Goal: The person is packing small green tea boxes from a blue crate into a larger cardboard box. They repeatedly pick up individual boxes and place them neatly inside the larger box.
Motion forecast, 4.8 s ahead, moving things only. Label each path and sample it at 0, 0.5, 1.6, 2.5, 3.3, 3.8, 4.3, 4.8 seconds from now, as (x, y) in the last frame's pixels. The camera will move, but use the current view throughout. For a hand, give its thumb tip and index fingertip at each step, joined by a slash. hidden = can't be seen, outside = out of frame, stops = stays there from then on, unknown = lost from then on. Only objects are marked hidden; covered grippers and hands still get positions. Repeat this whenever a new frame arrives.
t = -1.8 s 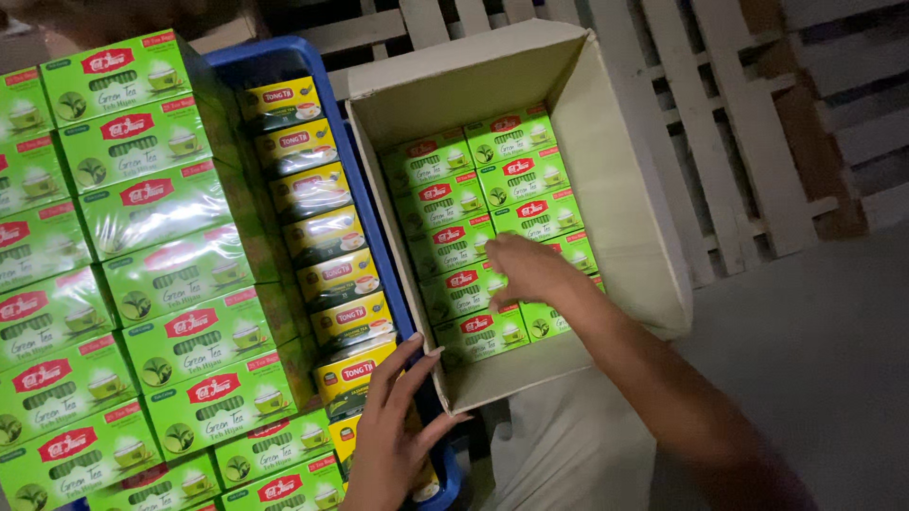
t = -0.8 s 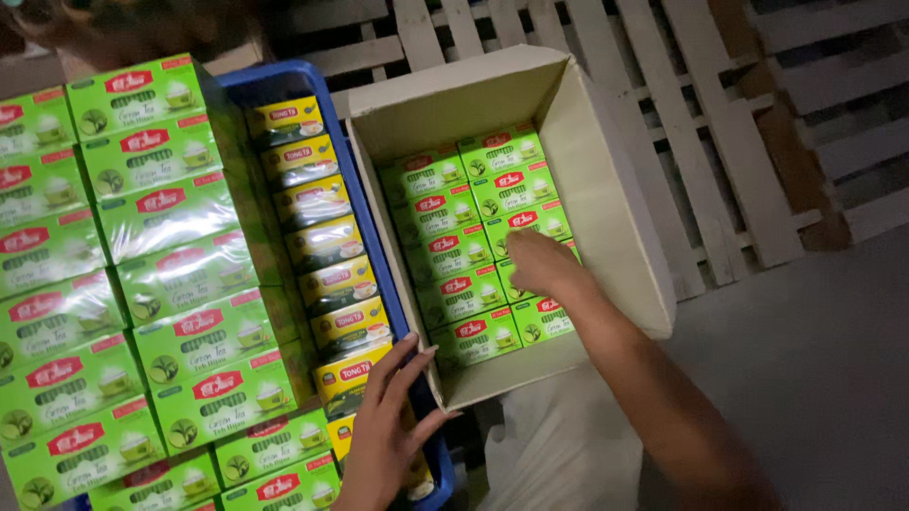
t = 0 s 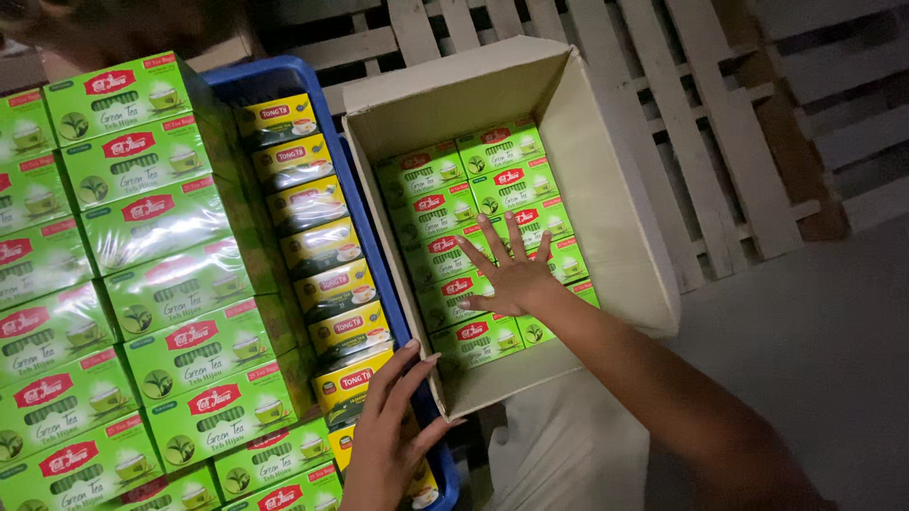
green tea box: (78, 470) (78, 470) (86, 486) (119, 450) outside (305, 458) (464, 359) (516, 145)
left hand: (452, 418)/(434, 362) (451, 437)/(433, 370) outside (114, 488)/(7, 463) outside outside/(229, 408) (446, 410)/(406, 314) (479, 385)/(472, 328)
right hand: (459, 307)/(458, 239) (482, 284)/(478, 251) (480, 298)/(478, 289) (491, 268)/(492, 271) (480, 286)/(479, 283) (474, 381)/(458, 327) (477, 408)/(466, 310) (543, 180)/(524, 113)

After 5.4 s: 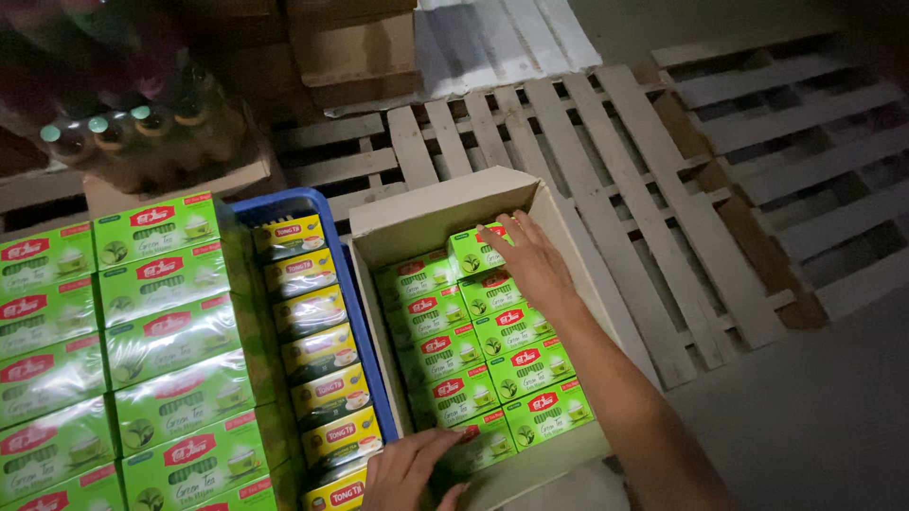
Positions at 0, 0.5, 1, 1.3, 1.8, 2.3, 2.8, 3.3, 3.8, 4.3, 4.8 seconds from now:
green tea box: (227, 502) (227, 502) (227, 502) (227, 502) (227, 502) (227, 502) (227, 502) (227, 502) outside outside (256, 506)
left hand: (463, 490)/(461, 433) (456, 485)/(454, 435) (462, 477)/(460, 435) (456, 481)/(459, 436) (461, 478)/(465, 438) (451, 481)/(466, 441) outside outside outside outside outside
right hand: (532, 260)/(484, 230) (524, 261)/(486, 231) (531, 282)/(484, 231) (503, 275)/(480, 237) (506, 277)/(490, 242) (518, 284)/(489, 244) (447, 444)/(431, 409) (456, 434)/(452, 426) (468, 414)/(469, 407) (465, 415)/(468, 413) (461, 422)/(462, 418)

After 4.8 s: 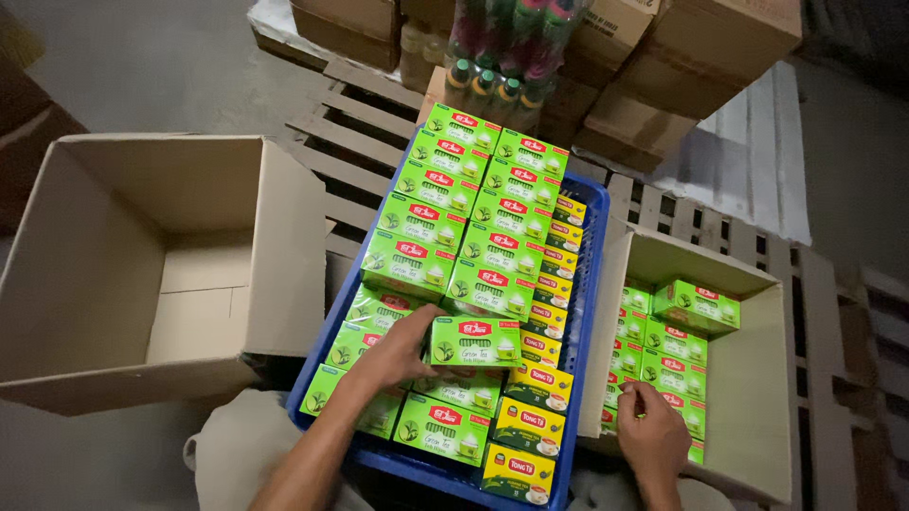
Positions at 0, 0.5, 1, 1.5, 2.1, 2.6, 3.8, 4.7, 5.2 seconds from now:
green tea box: (476, 342) (482, 344) (620, 418) (655, 422) (637, 309) (637, 281) (624, 283) (636, 281) (647, 284)
left hand: (448, 373)/(448, 322) (454, 385)/(448, 329) (593, 448)/(592, 378) (638, 442)/(638, 379) (611, 466)/(635, 421) (631, 458)/(628, 423) (625, 442)/(627, 421) (608, 429)/(623, 424) (630, 452)/(630, 424)
right hand: (631, 392)/(626, 393) (611, 403)/(604, 386) (706, 454)/(667, 390) (659, 458)/(662, 394) (629, 333)/(648, 289) (632, 304)/(653, 261) (617, 312)/(692, 286) (627, 305)/(651, 274) (618, 311)/(650, 273)

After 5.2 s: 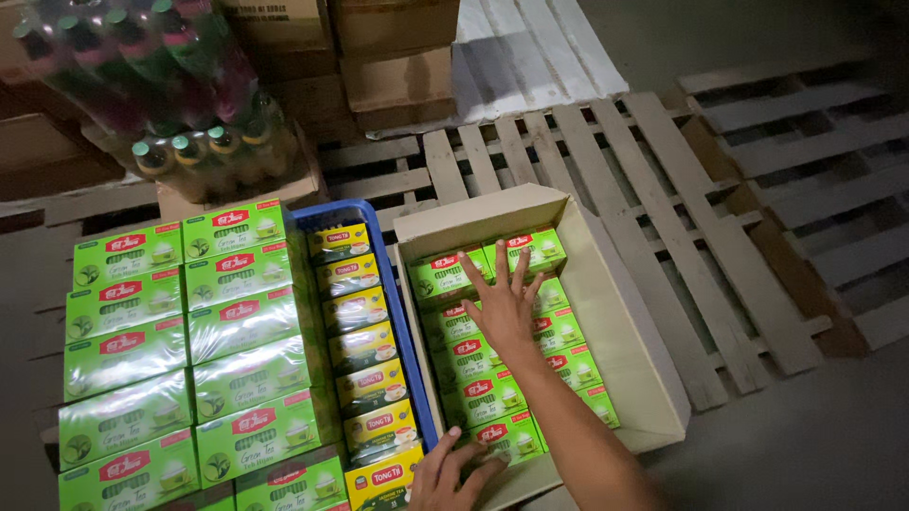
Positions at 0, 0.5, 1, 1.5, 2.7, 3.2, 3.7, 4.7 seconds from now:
green tea box: (129, 476) (129, 476) (129, 476) (129, 476) (151, 471) (132, 485) (100, 509) outside
left hand: (514, 495)/(504, 456) (498, 494)/(499, 461) outside/(494, 492) outside (153, 510)/(63, 455) outside/(62, 478) outside/(30, 505) outside/(283, 491)
right hand: (464, 304)/(462, 253) (462, 308)/(463, 249) (421, 438)/(431, 462) (429, 464)/(436, 461) unknown

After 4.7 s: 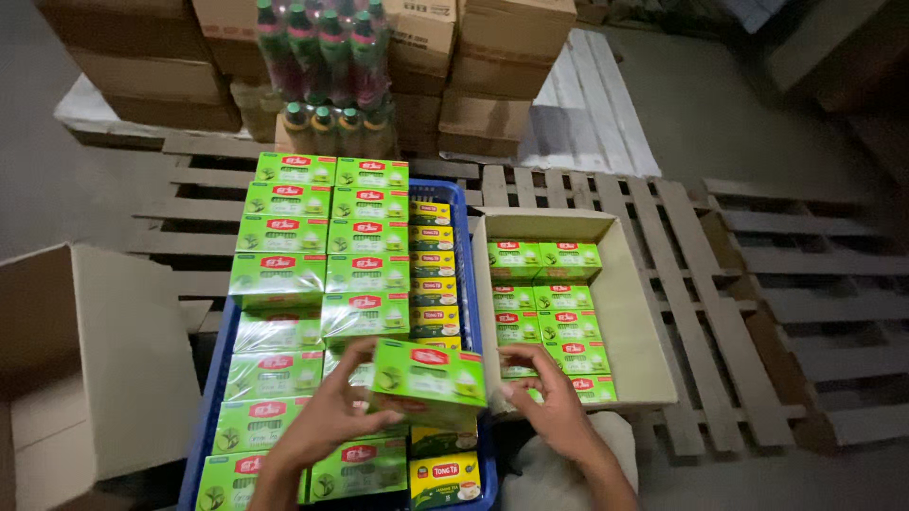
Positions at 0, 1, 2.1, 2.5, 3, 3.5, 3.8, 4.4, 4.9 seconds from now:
green tea box: (428, 378) (574, 316) (565, 291) (570, 290) (571, 289) (573, 289) (572, 289) (569, 293) (576, 287)
left hand: (401, 413)/(386, 342) (533, 401)/(540, 369) (513, 403)/(515, 389) (515, 406)/(516, 394) (517, 404)/(518, 394) (517, 404)/(517, 391) (515, 404)/(517, 392) (516, 404)/(517, 392) (522, 412)/(524, 388)
right hand: (506, 384)/(499, 352) (580, 345)/(579, 298) (573, 299)/(566, 264) (575, 308)/(545, 267) (566, 300)/(555, 264) (572, 308)/(556, 265) (571, 306)/(555, 265) (558, 321)/(573, 263) (545, 322)/(540, 315)

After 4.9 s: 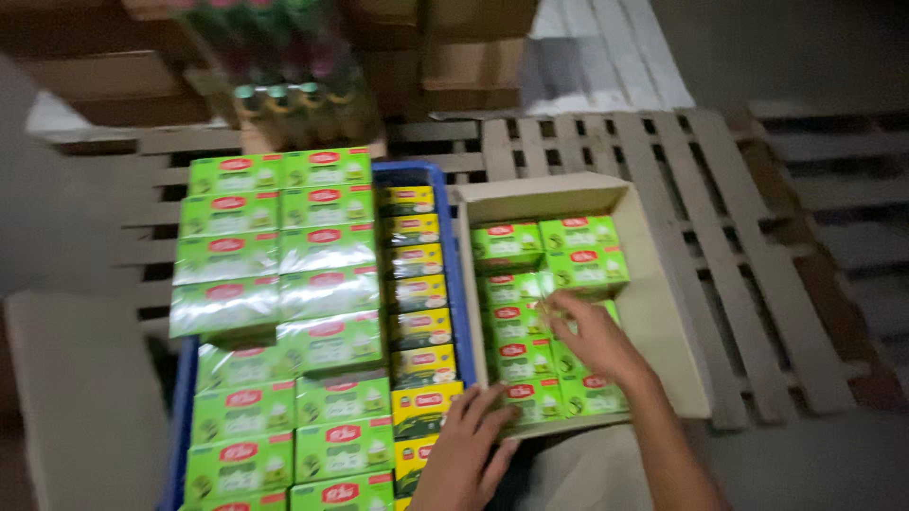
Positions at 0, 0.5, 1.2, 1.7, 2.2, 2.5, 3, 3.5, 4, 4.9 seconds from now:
green tea box: (330, 341) (330, 341) (350, 340) (343, 349) (316, 358) (367, 386) (520, 391) (562, 341) (514, 279) (510, 275)
left hand: (517, 443)/(519, 412) (336, 408)/(324, 374) (327, 380)/(289, 324) (327, 386)/(301, 333) (294, 394)/(270, 367) (352, 427)/(322, 366) (508, 425)/(491, 358) (507, 377)/(490, 323) (549, 456)/(553, 405) (543, 452)/(546, 406)
right hand: (549, 318)/(544, 309) (511, 368)/(504, 356) (532, 352)/(532, 352) (524, 352)/(524, 353) (518, 357)/(517, 352) (518, 363)/(507, 356) (523, 458)/(526, 352) (563, 370)/(564, 307) (526, 303)/(509, 254) (498, 301)/(506, 246)

